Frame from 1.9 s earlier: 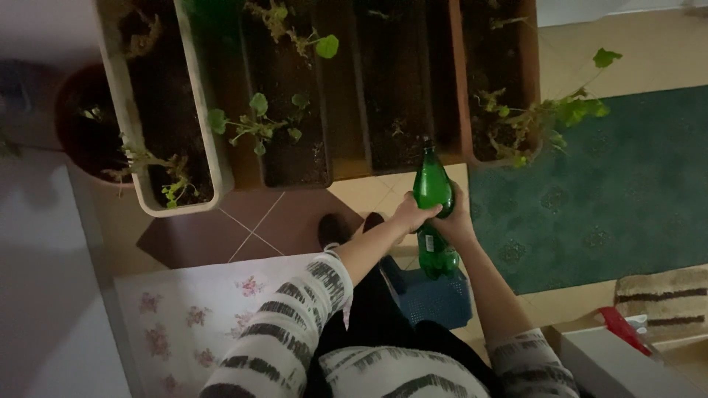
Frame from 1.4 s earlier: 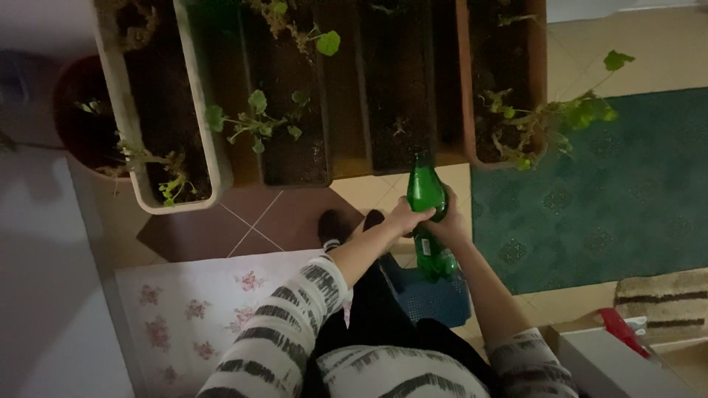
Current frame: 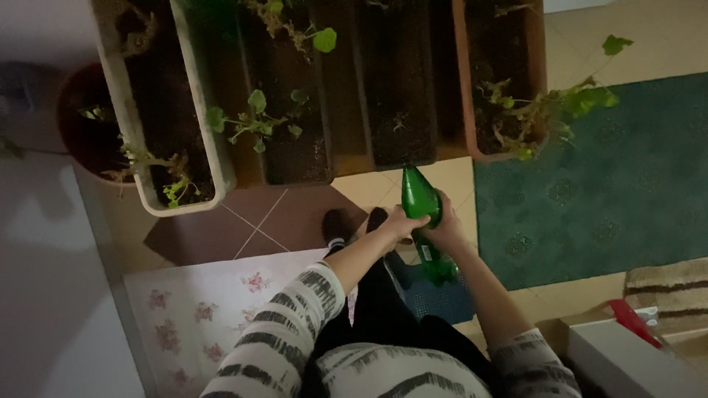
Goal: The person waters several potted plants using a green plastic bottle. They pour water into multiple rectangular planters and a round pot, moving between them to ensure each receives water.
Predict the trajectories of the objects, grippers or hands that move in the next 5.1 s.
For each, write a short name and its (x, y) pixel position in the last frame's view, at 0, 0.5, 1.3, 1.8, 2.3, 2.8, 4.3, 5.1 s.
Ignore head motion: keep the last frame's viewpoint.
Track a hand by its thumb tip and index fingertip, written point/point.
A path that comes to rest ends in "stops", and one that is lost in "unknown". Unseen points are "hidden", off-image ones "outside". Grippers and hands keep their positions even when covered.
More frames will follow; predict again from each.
green plastic bottle: (427, 224) (435, 220) (444, 202) (442, 193) (441, 177) (444, 161) (428, 142) (427, 122)
left hand: (439, 214)/(412, 208) (444, 212)/(415, 205) (370, 178)/(373, 164) (367, 175)/(372, 155) (360, 141)/(372, 114) (363, 141)/(372, 122) (359, 148)/(370, 125) (356, 153)/(369, 129)
right hand: (411, 225)/(436, 189) (420, 218)/(448, 185) (426, 200)/(465, 166) (424, 189)/(462, 158) (419, 173)/(460, 140) (422, 158)/(463, 124) (409, 144)/(435, 98) (407, 125)/(440, 77)

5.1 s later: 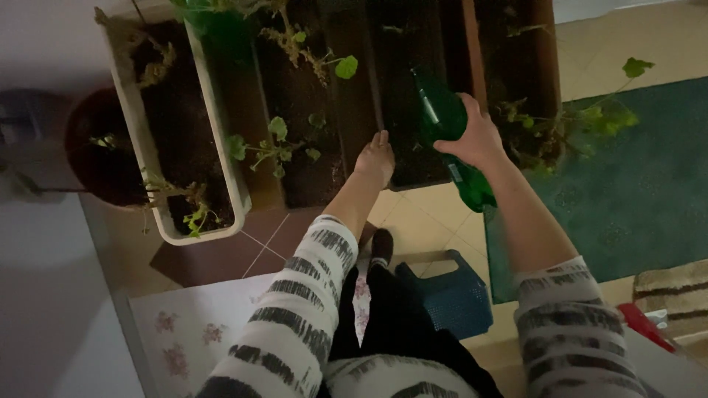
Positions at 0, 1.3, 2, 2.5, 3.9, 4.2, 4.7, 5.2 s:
green plastic bottle: (451, 142) (444, 99) (443, 81) (444, 66) (471, 124) (470, 141) (471, 159) (472, 186)
right hand: (432, 145)/(463, 96) (424, 107)/(451, 54) (423, 88)/(447, 32) (426, 71)/(454, 15) (449, 121)/(493, 82) (449, 138)/(493, 103) (452, 158)/(494, 124) (453, 183)/(494, 153)

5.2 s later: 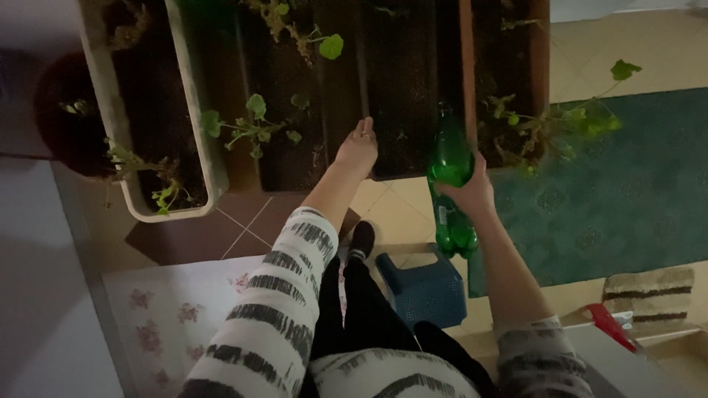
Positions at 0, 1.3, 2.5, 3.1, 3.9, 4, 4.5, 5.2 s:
green plastic bottle: (452, 184) (419, 243) (424, 236) (505, 257) (458, 224) (456, 222) (454, 213) (458, 210)
right hand: (433, 179)/(477, 152) (402, 242)/(436, 213) (406, 239)/(452, 205) (482, 261)/(548, 244) (452, 212)/(491, 206) (450, 209)/(490, 205) (450, 200)/(485, 198) (457, 196)/(492, 197)

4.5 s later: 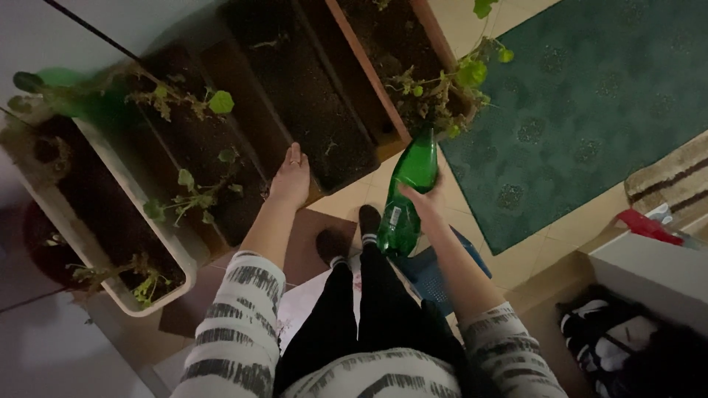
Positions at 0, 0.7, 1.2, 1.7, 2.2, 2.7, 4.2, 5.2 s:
green plastic bottle: (409, 193) (410, 190) (409, 188) (411, 186) (403, 184) (415, 205) (404, 177) (396, 138)
right hand: (398, 184)/(434, 166) (400, 178)/(439, 164) (401, 180)/(427, 163) (404, 176)/(425, 158) (389, 172)/(426, 151) (400, 197)/(437, 174) (388, 172)/(419, 146) (373, 127)/(416, 103)

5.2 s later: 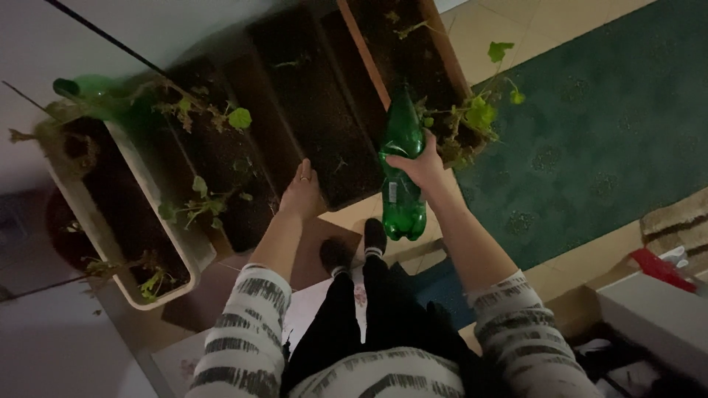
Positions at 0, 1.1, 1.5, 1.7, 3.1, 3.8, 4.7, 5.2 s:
green plastic bottle: (403, 166) (384, 108) (372, 86) (368, 82) (388, 111) (398, 119) (398, 136) (381, 135)
left hand: (315, 202)/(313, 174) (304, 205)/(315, 176) (309, 205)/(318, 171) (309, 205)/(317, 170) (303, 215)/(313, 176) (310, 205)/(316, 172) (308, 204)/(315, 171) (301, 207)/(311, 173)
right hand: (381, 155)/(427, 133) (360, 95)/(405, 71) (346, 74)/(391, 47) (344, 70)/(389, 43) (371, 94)/(419, 81) (382, 101)/(429, 93) (381, 118)/(431, 111) (360, 123)/(407, 104)

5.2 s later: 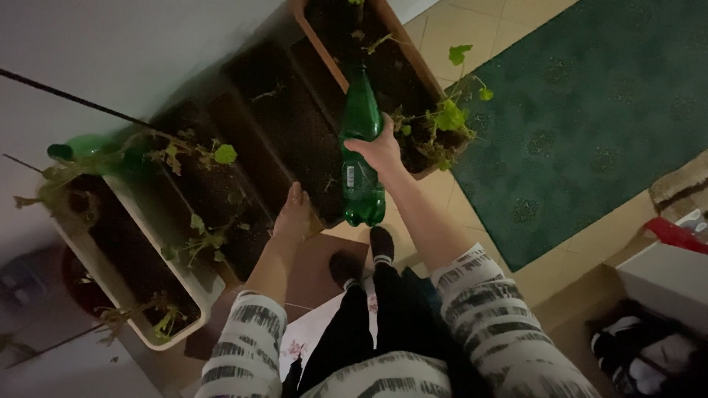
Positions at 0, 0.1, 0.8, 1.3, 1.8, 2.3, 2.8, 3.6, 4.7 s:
green plastic bottle: (363, 148) (365, 148) (390, 164) (390, 190) (407, 217) (482, 214) (515, 198) (506, 185) (515, 176)
left hand: (299, 228)/(305, 194) (300, 226)/(306, 195) (318, 227)/(303, 196) (299, 221)/(304, 193) (300, 219)/(303, 192) (304, 217)/(298, 192) (315, 215)/(304, 191) (325, 219)/(308, 192) (327, 227)/(309, 200)
right hand: (339, 141)/(384, 114) (343, 139)/(388, 114) (373, 152)/(422, 136) (368, 180)/(414, 157) (392, 210)/(429, 181) (465, 222)/(506, 178) (497, 202)/(526, 159) (497, 200)/(511, 154) (506, 192)/(508, 145)

